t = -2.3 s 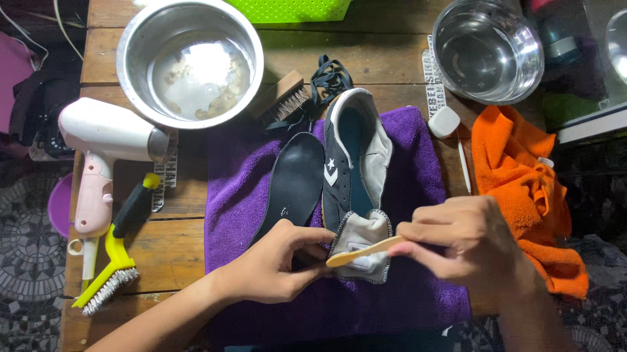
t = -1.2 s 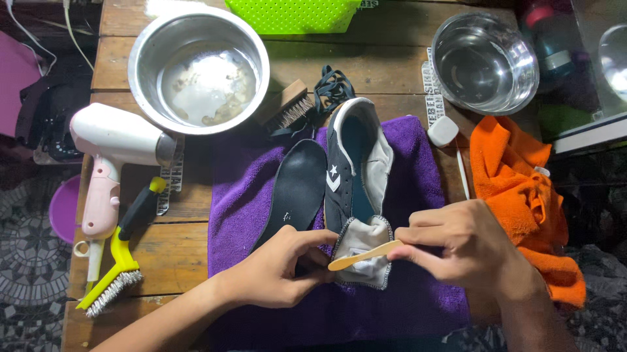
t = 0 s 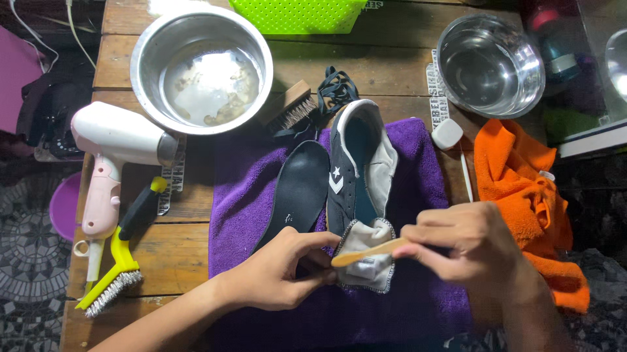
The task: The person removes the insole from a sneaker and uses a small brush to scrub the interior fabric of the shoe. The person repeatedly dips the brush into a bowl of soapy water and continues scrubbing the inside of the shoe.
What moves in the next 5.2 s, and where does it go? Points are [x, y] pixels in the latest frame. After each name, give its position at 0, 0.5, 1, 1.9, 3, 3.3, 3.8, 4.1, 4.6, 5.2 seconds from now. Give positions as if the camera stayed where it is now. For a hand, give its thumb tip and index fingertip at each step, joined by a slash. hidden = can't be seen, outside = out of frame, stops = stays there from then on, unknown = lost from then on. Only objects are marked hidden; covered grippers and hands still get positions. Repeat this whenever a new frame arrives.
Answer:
wooden toothbrush: [382, 249] [384, 247] [398, 231] [388, 240] [401, 239] [400, 242] [398, 250] [395, 249] [377, 266] [383, 254]
left hand: [337, 277]/[343, 257] [341, 277]/[341, 268] [338, 276]/[344, 265] [337, 278]/[343, 265] [336, 276]/[347, 258] [335, 279]/[351, 256] [336, 277]/[346, 256] [335, 278]/[348, 260] [326, 272]/[346, 266] [333, 273]/[339, 270]
right hand: [392, 249]/[402, 246] [395, 251]/[410, 247] [410, 234]/[425, 230] [398, 243]/[412, 241] [415, 241]/[429, 240] [410, 242]/[431, 241] [409, 252]/[425, 247] [408, 253]/[421, 245] [386, 268]/[402, 261] [395, 260]/[409, 248]

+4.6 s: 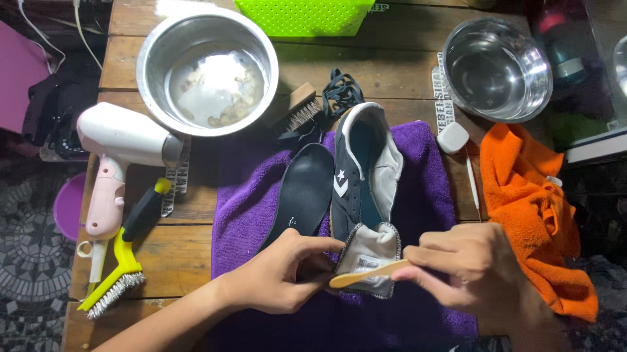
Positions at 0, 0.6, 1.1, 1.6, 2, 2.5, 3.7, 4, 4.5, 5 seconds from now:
wooden toothbrush: [382, 271] [389, 259] [383, 265] [392, 253] [389, 262] [386, 265] [398, 247] [401, 243] [399, 253] [385, 272]
left hand: [331, 277]/[351, 271] [338, 277]/[344, 274] [320, 276]/[325, 280] [336, 278]/[350, 271] [339, 280]/[347, 262] [338, 281]/[349, 255] [339, 283]/[353, 254] [340, 283]/[356, 253] [339, 283]/[353, 253] [329, 280]/[351, 252]
right hand: [392, 273]/[408, 266] [401, 265]/[415, 253] [393, 270]/[411, 264] [404, 260]/[411, 248] [400, 263]/[415, 262] [395, 269]/[407, 266] [411, 251]/[418, 247] [415, 248]/[423, 239] [412, 257]/[419, 251] [393, 277]/[402, 267]

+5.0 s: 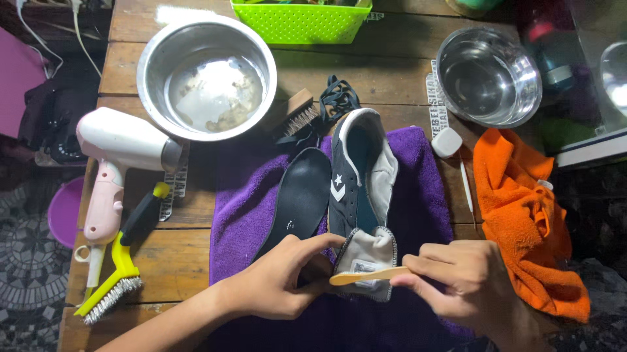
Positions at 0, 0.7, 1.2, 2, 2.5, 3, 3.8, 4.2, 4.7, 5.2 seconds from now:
wooden toothbrush: [383, 275] [403, 242] [390, 261] [385, 234] [388, 221] [367, 254] [392, 223] [375, 244] [387, 233] [389, 231]
left hand: [328, 283]/[349, 255] [336, 284]/[351, 259] [337, 283]/[346, 266] [340, 286]/[348, 269] [342, 286]/[355, 268] [331, 283]/[352, 266] [338, 288]/[356, 261] [342, 289]/[355, 262] stops
right hand: [391, 279]/[400, 269] [415, 248]/[429, 241] [401, 268]/[412, 262] [390, 234]/[412, 230] [395, 220]/[418, 216] [368, 252]/[398, 251] [403, 216]/[430, 215] [381, 240]/[407, 233] [394, 228]/[421, 226] [399, 226]/[438, 226]

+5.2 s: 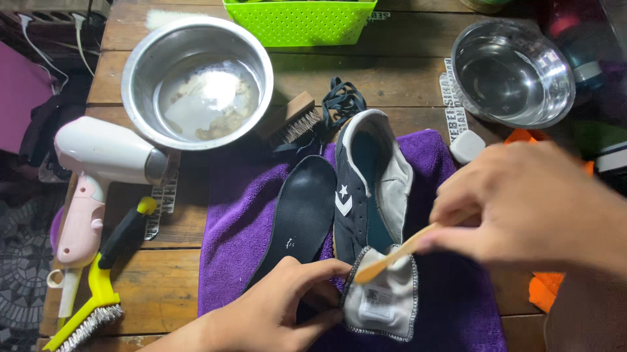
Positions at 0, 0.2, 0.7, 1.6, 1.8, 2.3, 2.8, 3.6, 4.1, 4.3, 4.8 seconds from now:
wooden toothbrush: [404, 249] [378, 280] [409, 240] [419, 243] [403, 269] [394, 283] [404, 242] [308, 72] [244, 74] [246, 76] [249, 77]
left hand: [348, 317]/[363, 293] [325, 318]/[353, 295] [345, 317]/[356, 291] [339, 318]/[356, 292] [337, 319]/[354, 293] [337, 315]/[352, 295] [343, 312]/[357, 293] [330, 316]/[358, 285] [332, 320]/[355, 291] [333, 320]/[355, 293] [329, 325]/[357, 295]
right hand: [416, 243]/[463, 244] [378, 282]/[419, 270] [425, 234]/[459, 234] [435, 235]/[477, 233] [414, 264]/[452, 259] [400, 282]/[433, 269] [420, 236]/[451, 235] [366, 99]/[344, 74] [292, 89]/[292, 93] [284, 89]/[294, 97] [292, 91]/[290, 94]

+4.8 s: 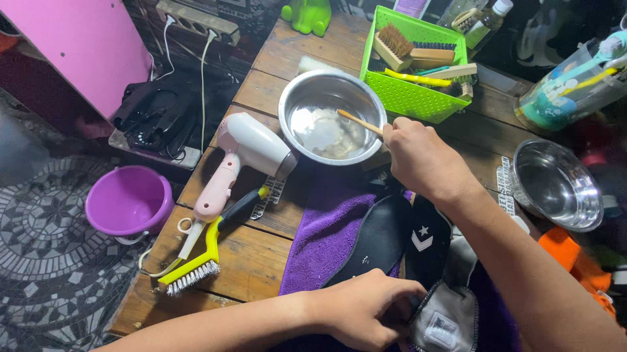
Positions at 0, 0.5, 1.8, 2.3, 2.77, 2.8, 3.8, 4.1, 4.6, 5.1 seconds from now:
wooden toothbrush: [366, 124] [366, 123] [398, 150] [402, 160] [453, 161] [465, 168] [459, 312] [460, 312] [469, 307] [480, 296]
left hand: [398, 338]/[425, 320] [399, 339]/[421, 320] [400, 339]/[426, 313] [420, 330]/[423, 313] [420, 328]/[421, 322] [420, 326]/[420, 322] [426, 337]/[439, 337] [424, 336]/[437, 337] [419, 335]/[432, 329] [416, 330]/[426, 329]
right hand: [398, 144]/[391, 146] [400, 150]/[391, 148] [439, 188]/[421, 148] [455, 198]/[427, 161] [486, 182]/[479, 183] [499, 180]/[491, 188] [445, 321]/[498, 301] [443, 325]/[497, 300] [452, 314]/[509, 296] [455, 302]/[516, 286]

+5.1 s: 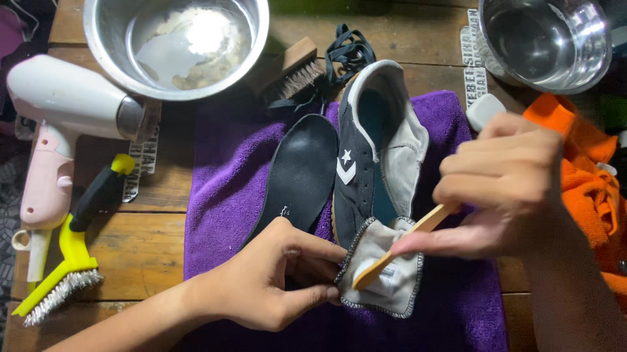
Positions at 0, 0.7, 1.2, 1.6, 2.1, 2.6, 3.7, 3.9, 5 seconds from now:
wooden toothbrush: [411, 238] [389, 255] [384, 256] [410, 229] [388, 253] [388, 254] [423, 226] [412, 240] [388, 260]
left hand: [339, 294]/[355, 286] [342, 292]/[358, 291] [340, 291]/[345, 299] [348, 294]/[360, 284] [337, 289]/[347, 293] [331, 289]/[354, 290] [343, 292]/[364, 278] [350, 293]/[365, 279] [342, 291]/[342, 292]
right hand: [378, 253]/[461, 213] [360, 273]/[447, 228] [356, 272]/[445, 232] [381, 241]/[467, 208] [360, 268]/[446, 232] [363, 269]/[450, 226] [397, 223]/[494, 204] [382, 248]/[469, 214] [360, 274]/[445, 235]

